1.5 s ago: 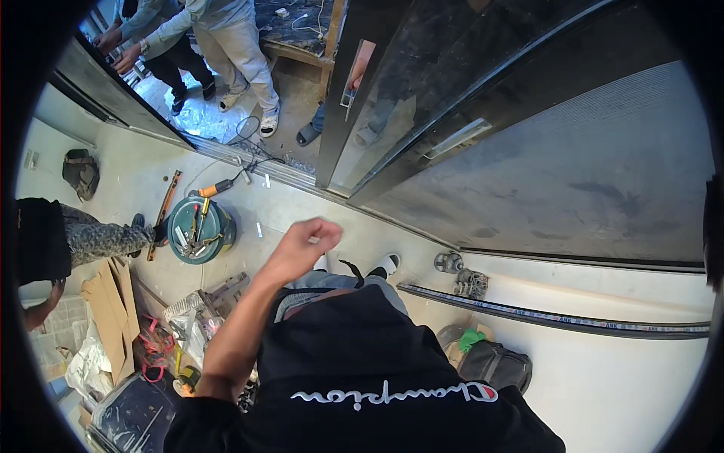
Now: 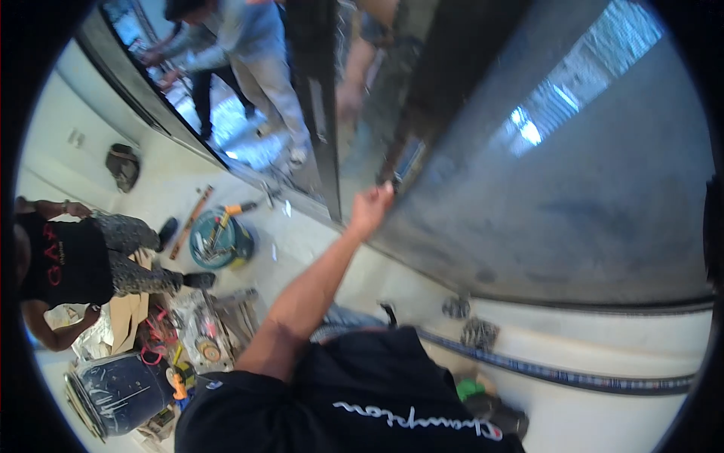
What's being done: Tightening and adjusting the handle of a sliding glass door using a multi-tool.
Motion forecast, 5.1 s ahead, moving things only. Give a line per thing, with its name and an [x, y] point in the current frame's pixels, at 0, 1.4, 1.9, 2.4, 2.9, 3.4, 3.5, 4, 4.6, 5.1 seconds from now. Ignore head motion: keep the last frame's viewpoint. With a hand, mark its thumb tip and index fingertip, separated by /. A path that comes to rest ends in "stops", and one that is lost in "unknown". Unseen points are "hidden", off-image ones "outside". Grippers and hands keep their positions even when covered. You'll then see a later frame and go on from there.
silver multi-tool pliers: hidden hidden [433, 313] [336, 236] [311, 183] [316, 187] [316, 193] [314, 186] [319, 194] [326, 188]
left hand: [387, 187]/[385, 204] outside [308, 260]/[305, 274] [294, 52]/[290, 61] [323, 60]/[306, 68] [322, 61]/[308, 66] stops
right hand: [401, 366]/[406, 359] [420, 343]/[424, 334] [427, 324]/[430, 311] [329, 252]/[347, 219] [301, 190]/[332, 170] [307, 198]/[334, 175] [306, 203]/[333, 180] [303, 196]/[331, 173] [307, 201]/[337, 184] [313, 192]/[341, 179]

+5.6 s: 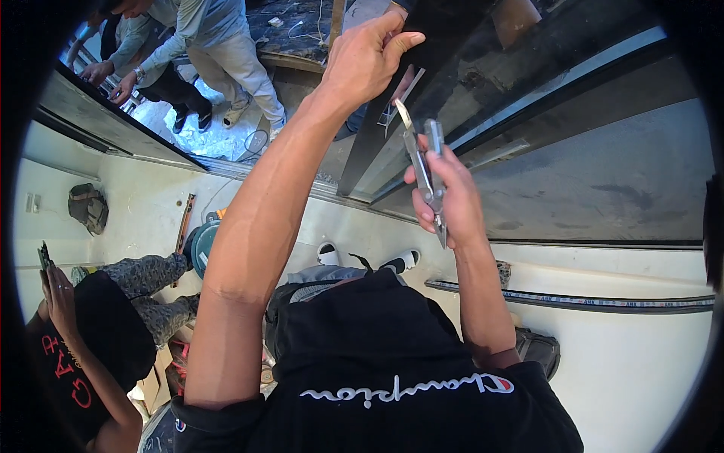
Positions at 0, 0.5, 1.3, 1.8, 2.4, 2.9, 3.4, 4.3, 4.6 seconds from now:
silver multi-tool pliers: [428, 181] [423, 192] [454, 159] [438, 149] [415, 134] [403, 133] [397, 140] [397, 179] [388, 148]
left hand: [425, 39]/[393, 40] [424, 33]/[398, 33] [421, 31]/[405, 33] [422, 30]/[402, 32] [425, 35]/[399, 39] [410, 38]/[378, 48] [403, 30]/[374, 42] [446, 11]/[406, 3] [439, 8]/[408, 6]
right hand: [437, 155]/[415, 142] [417, 172]/[407, 160] [461, 135]/[441, 125] [446, 117]/[425, 114] [426, 100]/[413, 94] [410, 103]/[405, 87] [407, 113]/[397, 97] [426, 171]/[393, 167] [420, 139]/[389, 121]

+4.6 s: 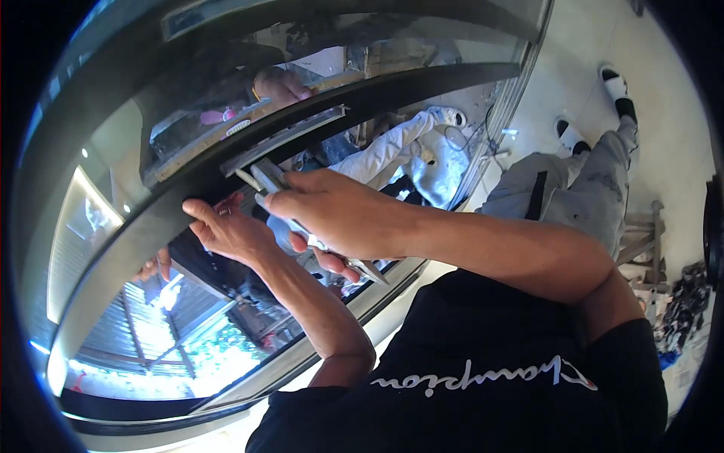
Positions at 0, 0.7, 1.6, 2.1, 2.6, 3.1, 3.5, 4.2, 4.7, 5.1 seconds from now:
silver multi-tool pliers: [308, 222] [319, 233] [282, 173] [275, 163] [277, 180] [278, 179] [272, 179] [278, 186] [278, 185] [282, 180]
left hand: [183, 206]/[206, 191] [199, 180]/[224, 176] [201, 160]/[229, 165] [200, 162]/[226, 161] [203, 169]/[227, 169] [203, 167]/[215, 163] [203, 167]/[220, 164] [206, 165]/[226, 164] [202, 166]/[215, 163] [205, 166]/[219, 163]
right hand: [272, 207]/[281, 225] [280, 223]/[288, 187] [242, 172]/[254, 158] [244, 166]/[257, 152] [246, 171]/[254, 168] [248, 175]/[258, 167] [250, 177]/[260, 172] [246, 185]/[254, 169] [239, 179]/[248, 167] [249, 179]/[258, 162]

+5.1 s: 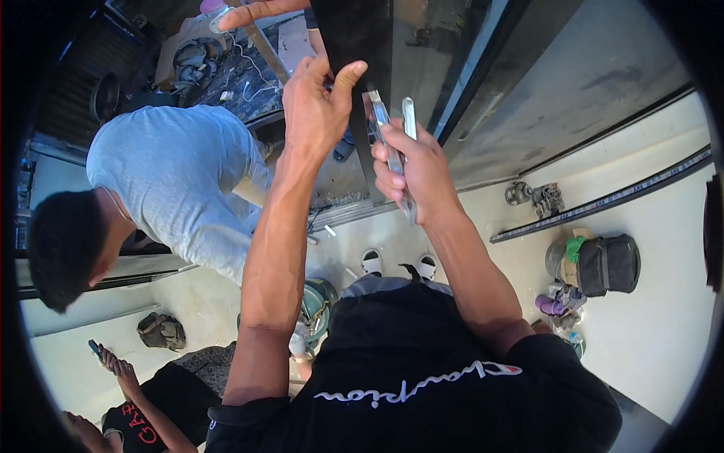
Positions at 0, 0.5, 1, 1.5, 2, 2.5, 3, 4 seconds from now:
silver multi-tool pliers: [397, 156] [399, 144] [393, 147] [386, 151] [388, 161] [387, 159] [394, 150] [412, 150]
right hand: [385, 126]/[387, 126] [383, 114]/[387, 114] [390, 132]/[394, 137] [376, 122]/[376, 125] [377, 134]/[378, 133] [375, 128]/[376, 129] [385, 120]/[386, 119] [399, 118]/[398, 119]

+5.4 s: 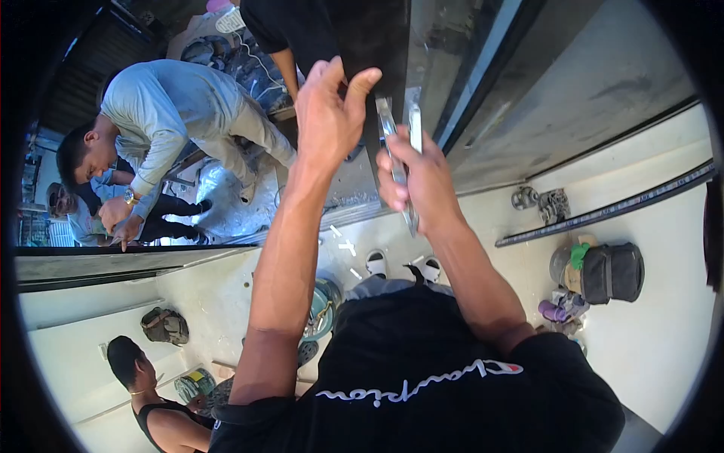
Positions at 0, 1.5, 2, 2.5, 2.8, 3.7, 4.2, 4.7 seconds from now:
silver multi-tool pliers: [402, 162] [376, 140] [366, 129] [363, 122] [364, 134] [491, 264] [489, 265] [480, 255]
left hand: [377, 72]/[357, 78] [359, 70]/[346, 75] [358, 62]/[348, 70] [357, 62]/[348, 60] [358, 63]/[351, 68] [378, 120]/[396, 106] [357, 141]/[389, 109] [305, 104]/[323, 91]
right hand: [391, 137]/[393, 137] [372, 165]/[385, 106] [365, 162]/[384, 115] [365, 166]/[382, 120] [368, 174]/[380, 124] [485, 289]/[483, 258] [482, 289]/[482, 272] [473, 248]/[460, 222]

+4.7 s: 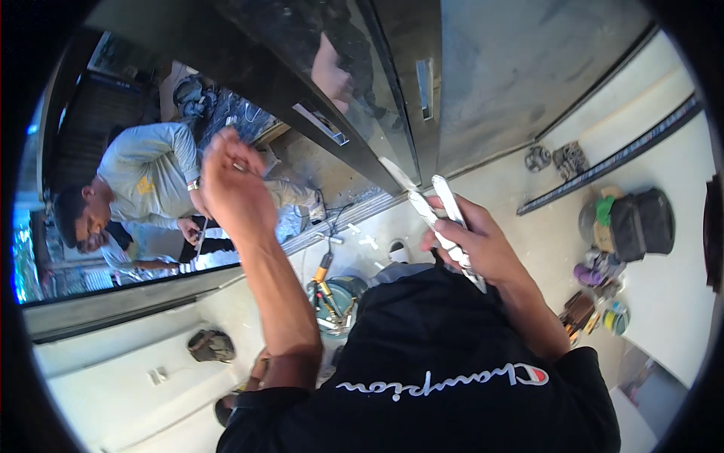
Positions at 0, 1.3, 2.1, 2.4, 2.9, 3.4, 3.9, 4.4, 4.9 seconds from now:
silver multi-tool pliers: [450, 230] [321, 162] [322, 141] [314, 132] [321, 155] [323, 156] [327, 146] [314, 129] [292, 130]
left hand: [214, 135]/[232, 116] outside/[181, 35] outside/[184, 31] outside/[182, 31] outside/[188, 29] outside/[190, 29] outside/[181, 30] stops
right hand: [436, 224]/[425, 198] [302, 123]/[287, 133] [293, 115]/[284, 125] [299, 115]/[287, 124] [306, 127]/[294, 142] [308, 122]/[296, 137] [295, 114]/[286, 125] [295, 111]/[282, 124] [282, 110]/[273, 125]

